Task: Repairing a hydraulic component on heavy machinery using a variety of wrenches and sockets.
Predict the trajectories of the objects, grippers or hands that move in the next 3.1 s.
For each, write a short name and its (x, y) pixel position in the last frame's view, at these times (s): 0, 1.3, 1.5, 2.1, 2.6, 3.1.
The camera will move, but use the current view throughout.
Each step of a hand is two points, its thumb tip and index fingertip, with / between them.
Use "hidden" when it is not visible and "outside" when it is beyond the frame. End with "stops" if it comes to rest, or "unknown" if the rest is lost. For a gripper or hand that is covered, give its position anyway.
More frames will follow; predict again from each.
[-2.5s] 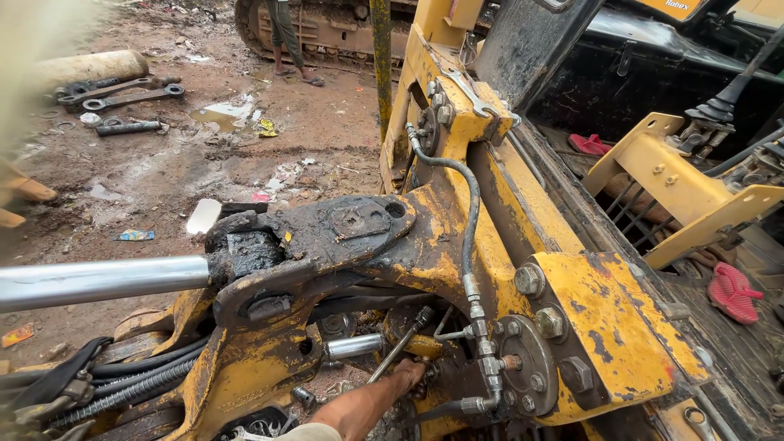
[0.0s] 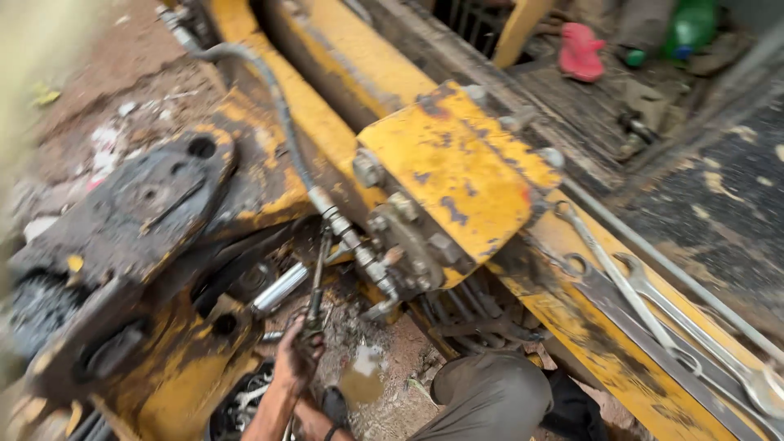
long steel socket wrench handle: hidden (305, 326) (326, 316) (326, 318) (302, 347) outside
dark greasy bolt: (312, 328) (625, 126) (625, 126) (625, 126) hidden hidden
left hand: (303, 321)/(305, 311) (564, 142)/(573, 97) (306, 280)/(308, 281) (326, 330)/(329, 334) (281, 379)/(294, 397) outside

